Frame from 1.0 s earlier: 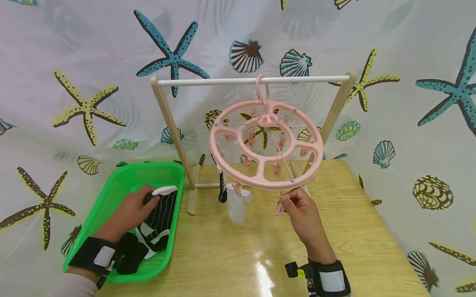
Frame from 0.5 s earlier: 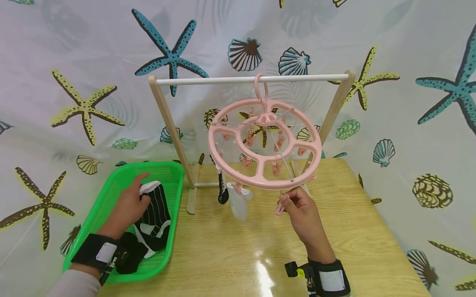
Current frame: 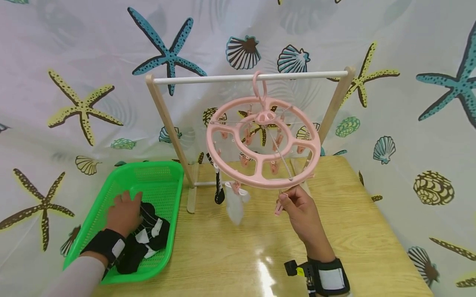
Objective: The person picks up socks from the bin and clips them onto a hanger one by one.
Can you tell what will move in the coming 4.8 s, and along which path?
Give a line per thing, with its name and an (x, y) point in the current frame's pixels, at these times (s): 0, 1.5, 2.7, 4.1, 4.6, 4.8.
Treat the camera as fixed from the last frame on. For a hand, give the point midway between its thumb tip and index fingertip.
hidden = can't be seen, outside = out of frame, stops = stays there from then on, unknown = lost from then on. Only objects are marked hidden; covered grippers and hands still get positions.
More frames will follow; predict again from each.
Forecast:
black striped sock with white cuff: (148, 219) (157, 210) (254, 236) (261, 223) (249, 220) (249, 220)
left hand: (151, 203) (167, 196) (261, 213) (258, 200) (268, 181) (264, 184)
right hand: (280, 195) (280, 194) (276, 195) (274, 197) stops

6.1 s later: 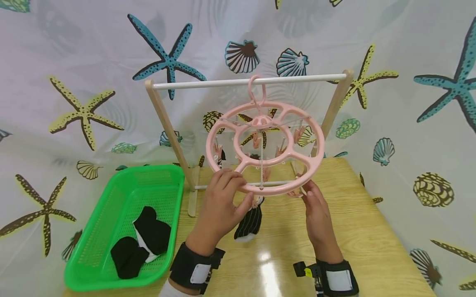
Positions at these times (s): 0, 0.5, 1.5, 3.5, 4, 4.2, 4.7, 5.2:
right hand: (301, 181) (290, 192) (290, 194) stops

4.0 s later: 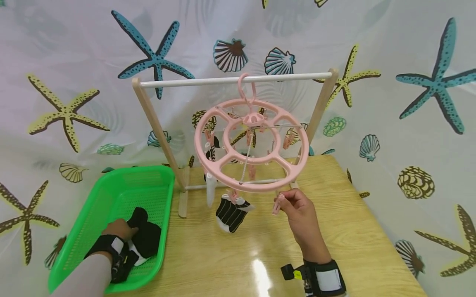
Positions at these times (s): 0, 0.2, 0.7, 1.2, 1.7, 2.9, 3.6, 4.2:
white sock: (137, 254) (137, 254) (135, 247) (135, 246) (132, 242) (160, 207) (261, 229) (271, 226)
left hand: (139, 227) (138, 224) (138, 214) (138, 217) (131, 212) (156, 198) (255, 221) (267, 211)

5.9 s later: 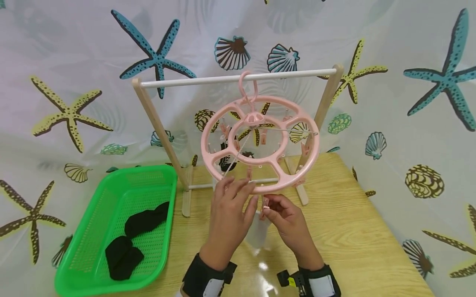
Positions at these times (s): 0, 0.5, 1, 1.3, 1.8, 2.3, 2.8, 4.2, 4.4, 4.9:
white sock: (258, 231) (237, 208) stops
left hand: (257, 189) (251, 190) (247, 191) (245, 191) (243, 191) (239, 189) (239, 190) (139, 213) (137, 212) (134, 223)
right hand: (264, 201) (266, 199) (286, 200) (305, 188) (292, 183) (285, 193) (290, 196) (287, 199) stops

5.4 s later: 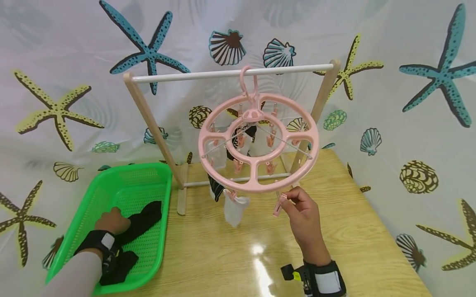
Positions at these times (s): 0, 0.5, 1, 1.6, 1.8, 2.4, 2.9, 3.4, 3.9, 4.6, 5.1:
black sock: (142, 221) (151, 218) (151, 218) (147, 218) (146, 216) (172, 197) (235, 239) (266, 241) (274, 232) (267, 226) (266, 227)
left hand: (133, 211) (156, 211) (156, 202) (155, 199) (154, 193) (177, 184) (232, 220) (257, 222) (264, 214) (256, 209) (242, 202)
right hand: (281, 196) (280, 196) (281, 196) (281, 197) (280, 197) (281, 196) (277, 197) (275, 198) (275, 198) (268, 200) (268, 199)

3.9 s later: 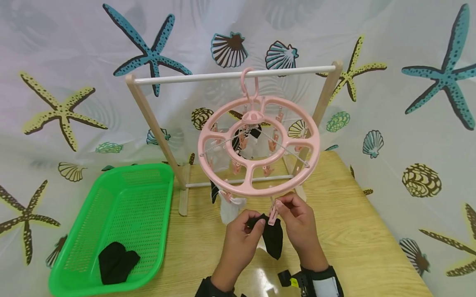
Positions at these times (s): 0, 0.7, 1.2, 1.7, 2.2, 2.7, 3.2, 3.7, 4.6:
black sock: (271, 236) (264, 231) (263, 231) (265, 233) (269, 234) (244, 219) stops
left hand: (264, 216) (257, 211) (242, 203) (251, 189) (250, 187) (245, 188) (240, 190) (236, 190) (232, 189)
right hand: (276, 200) (269, 202) (269, 201) (268, 201) (268, 200) (284, 192) (297, 173) (285, 175) (282, 186)

